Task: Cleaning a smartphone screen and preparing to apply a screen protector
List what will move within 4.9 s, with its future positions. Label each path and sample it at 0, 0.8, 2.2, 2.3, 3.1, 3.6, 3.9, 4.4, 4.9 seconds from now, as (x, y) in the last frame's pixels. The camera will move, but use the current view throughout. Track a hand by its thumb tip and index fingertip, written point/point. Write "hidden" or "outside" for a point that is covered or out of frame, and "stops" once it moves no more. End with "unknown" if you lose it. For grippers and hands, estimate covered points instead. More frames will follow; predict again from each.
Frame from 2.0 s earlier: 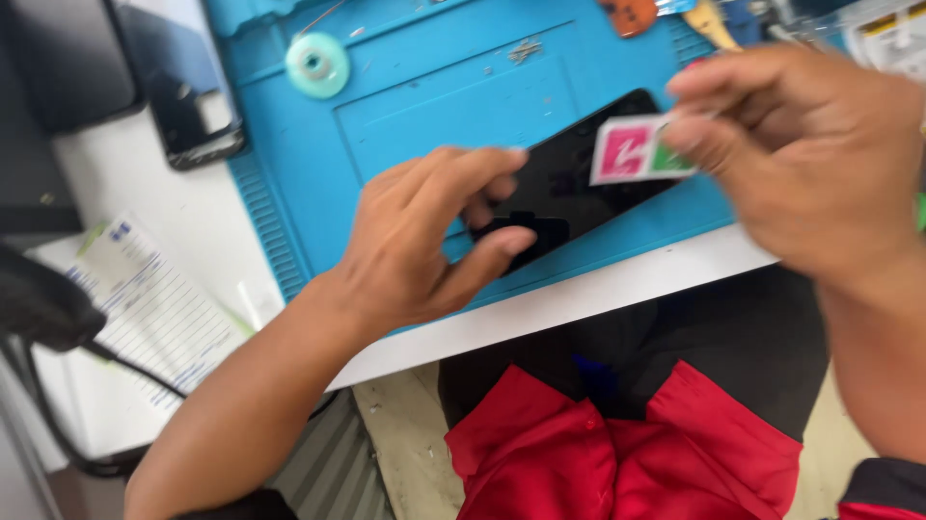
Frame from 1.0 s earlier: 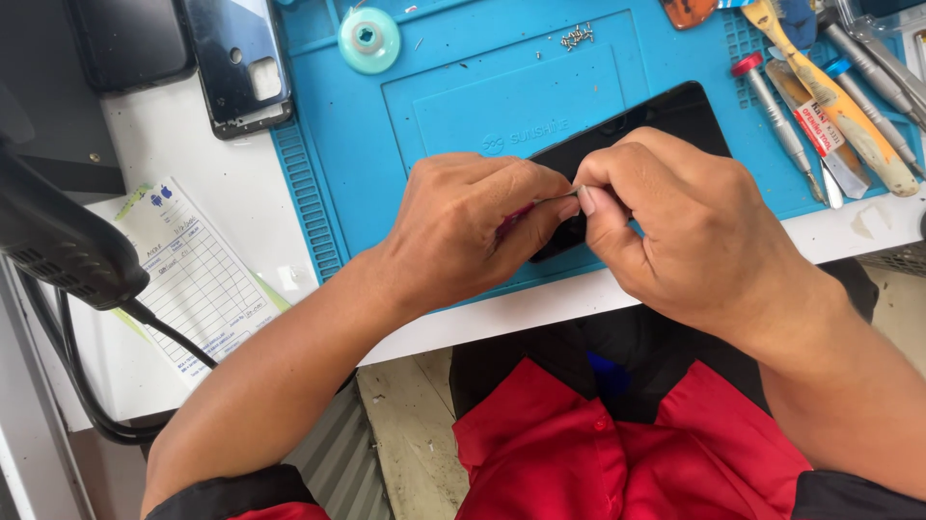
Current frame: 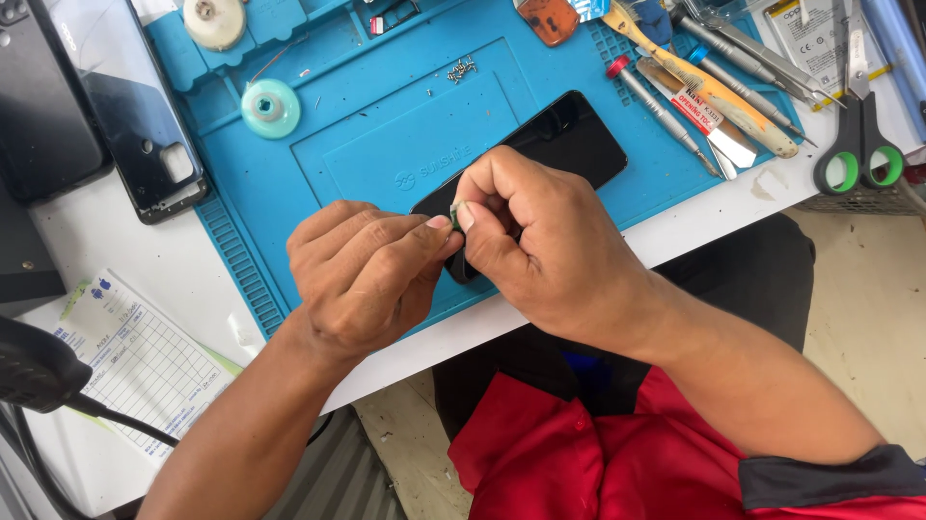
pink and green wipe sachet: (453, 218) (464, 226) (432, 229) (456, 244) (488, 245) (471, 263) (501, 287) (536, 320) (438, 220)
left hand: (451, 231)/(441, 234) (452, 254)/(443, 248) (442, 221)/(408, 220) (456, 228)/(425, 227) (493, 248)/(497, 209) (492, 259)/(491, 258) (488, 277)/(486, 298) (518, 313)/(522, 307) (445, 221)/(437, 205)
right hand: (466, 209)/(473, 226) (491, 186)/(497, 206) (685, 351)/(654, 336) (598, 328)/(571, 286) (517, 232)/(517, 215) (508, 245)/(509, 247) (510, 278)/(520, 304) (539, 305)/(553, 332) (680, 321)/(647, 315)

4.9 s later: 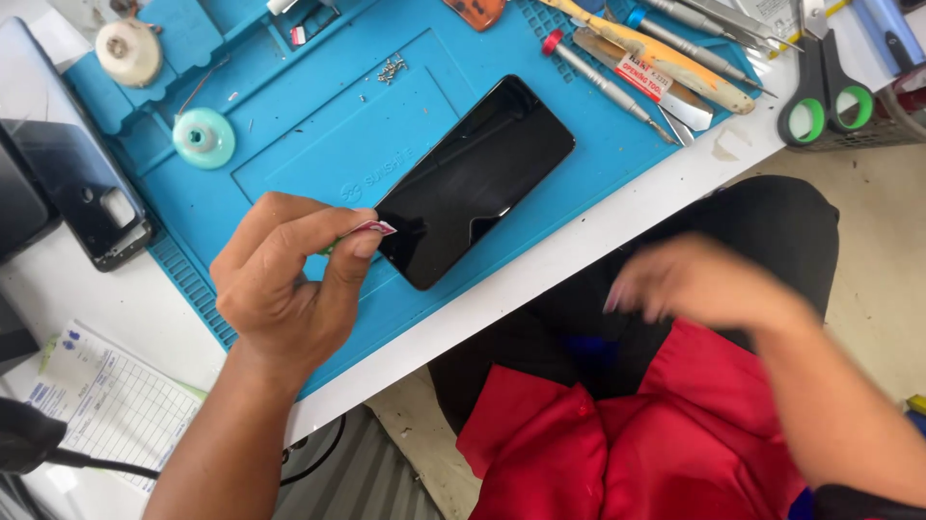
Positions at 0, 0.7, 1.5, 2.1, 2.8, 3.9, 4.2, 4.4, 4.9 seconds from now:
pink and green wipe sachet: (365, 233) (358, 220) (399, 215) (413, 251) (327, 249) (247, 266) stops
small white cleaning wipe: hidden hidden hidden hidden (472, 228) (437, 237) (438, 245) (433, 256) (435, 273)
left hand: (370, 233)/(363, 217) (352, 201)/(358, 210) (382, 229)/(376, 249) (403, 255)/(407, 248) (331, 249)/(334, 230) (419, 315)/(364, 227) (436, 300)/(367, 227) stops
right hand: (659, 293)/(627, 290) (450, 295)/(437, 270) (445, 199)/(432, 187) (460, 237)/(458, 229) (478, 223)/(482, 224) (450, 228)/(447, 228) (453, 236)/(442, 238) (474, 253)/(433, 254) (501, 291)/(439, 267)

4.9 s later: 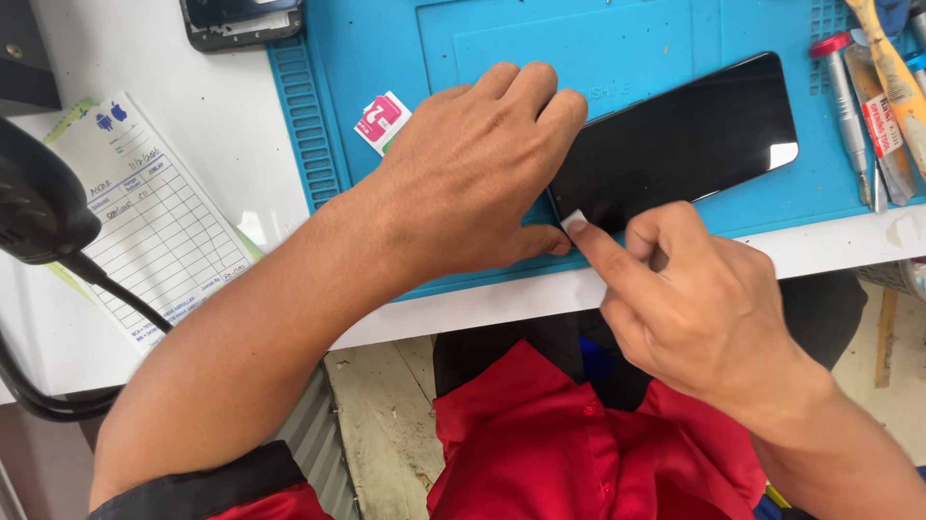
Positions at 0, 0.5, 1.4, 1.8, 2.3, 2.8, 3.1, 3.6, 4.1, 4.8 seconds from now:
small white cleaning wipe: (574, 222) (627, 215) (576, 229) (772, 154) (573, 225) (782, 148) (743, 151) (711, 167) (717, 142) (788, 138)
right hand: (640, 270)/(588, 218) (679, 281)/(634, 207) (630, 305)/(596, 220) (812, 242)/(783, 144) (622, 303)/(590, 221) (810, 240)/(790, 144) (754, 246)/(746, 151) (742, 255)/(724, 165) (740, 234)/(722, 141) (813, 233)/(791, 136)

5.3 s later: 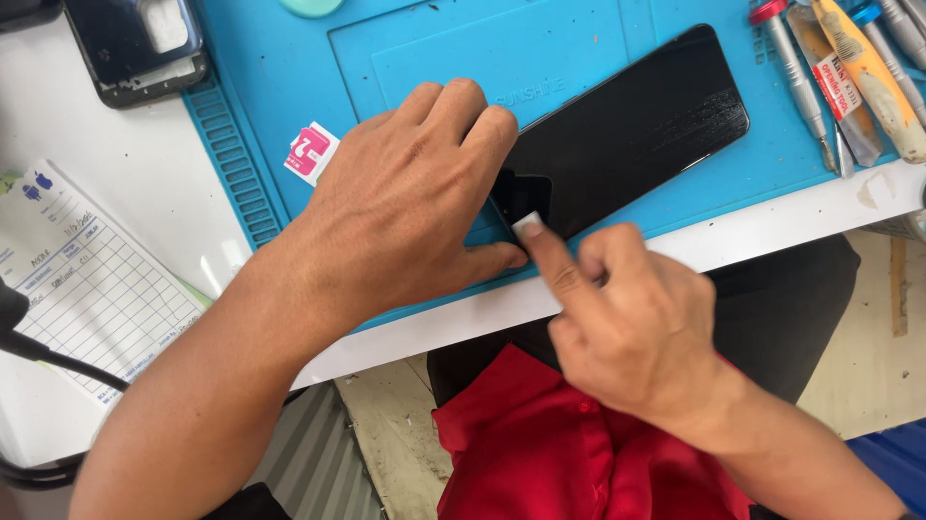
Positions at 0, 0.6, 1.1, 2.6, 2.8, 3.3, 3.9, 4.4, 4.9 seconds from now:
small white cleaning wipe: (528, 225) (727, 114) (533, 229) (725, 116) (603, 191) (583, 202) (568, 218) (723, 114) (539, 226)
right hand: (588, 294)/(538, 222) (772, 208)/(732, 109) (591, 290)/(539, 225) (760, 206)/(727, 112) (664, 257)/(616, 179) (653, 266)/(591, 197) (617, 279)/(570, 211) (766, 196)/(723, 108) (586, 293)/(540, 220)

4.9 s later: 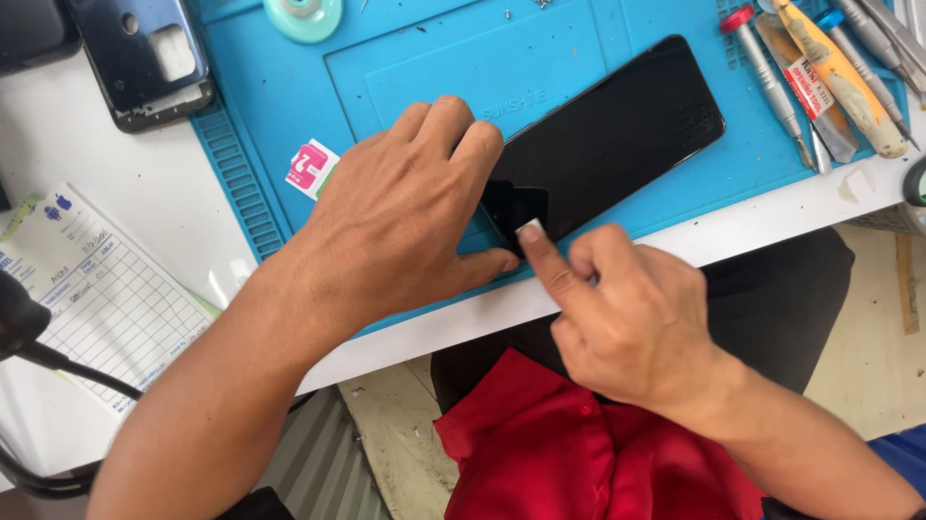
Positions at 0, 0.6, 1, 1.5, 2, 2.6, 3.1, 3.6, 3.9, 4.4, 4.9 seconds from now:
small white cleaning wipe: (530, 230) (694, 136) (707, 120) (514, 233) (703, 120) (535, 234) (688, 140) (659, 116) (510, 213) (662, 113) (624, 127)
left hand: (504, 266)/(469, 172) (504, 266)/(473, 166) (505, 266)/(475, 165) (501, 259)/(468, 175) (503, 266)/(467, 177) (499, 259)/(469, 173) (503, 267)/(472, 169) (506, 268)/(472, 170) (494, 249)/(467, 177) (506, 267)/(472, 171) (507, 266)/(475, 167)
right hand: (578, 293)/(529, 223) (743, 210)/(698, 129) (750, 188)/(712, 111) (575, 290)/(515, 226) (752, 198)/(711, 115) (586, 292)/(534, 226) (737, 213)/(691, 135) (691, 194)/(651, 114) (559, 271)/(503, 206) (714, 184)/(662, 108) (667, 201)/(617, 123)

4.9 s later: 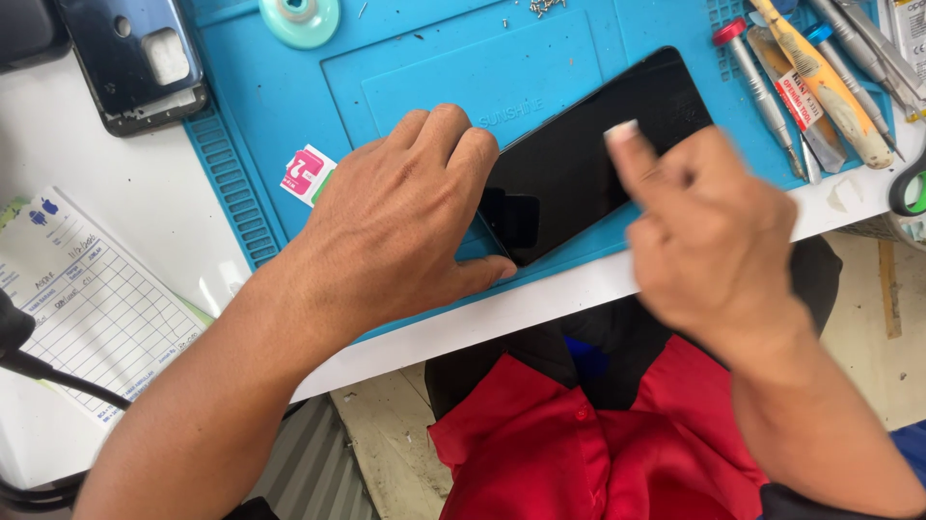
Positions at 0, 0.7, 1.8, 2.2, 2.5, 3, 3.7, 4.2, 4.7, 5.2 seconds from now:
small white cleaning wipe: (621, 133) (546, 179) (574, 168) (498, 220) (551, 173) (680, 75) (493, 198) (614, 106) (674, 66) (494, 187)
left hand: (503, 271)/(473, 171) (501, 271)/(463, 181) (503, 272)/(465, 180) (488, 244)/(463, 185) (502, 272)/(473, 172) (506, 270)/(466, 183) (486, 233)/(465, 189) (506, 271)/(475, 173) (508, 271)/(470, 175) (493, 251)/(489, 86)
right hand: (663, 208)/(614, 129) (601, 243)/(548, 169) (623, 234)/(573, 159) (545, 281)/(491, 216) (606, 237)/(551, 165) (728, 153)/(684, 69) (530, 274)/(487, 193) (661, 182)/(617, 97) (718, 148)/(681, 61) (530, 260)/(481, 186)

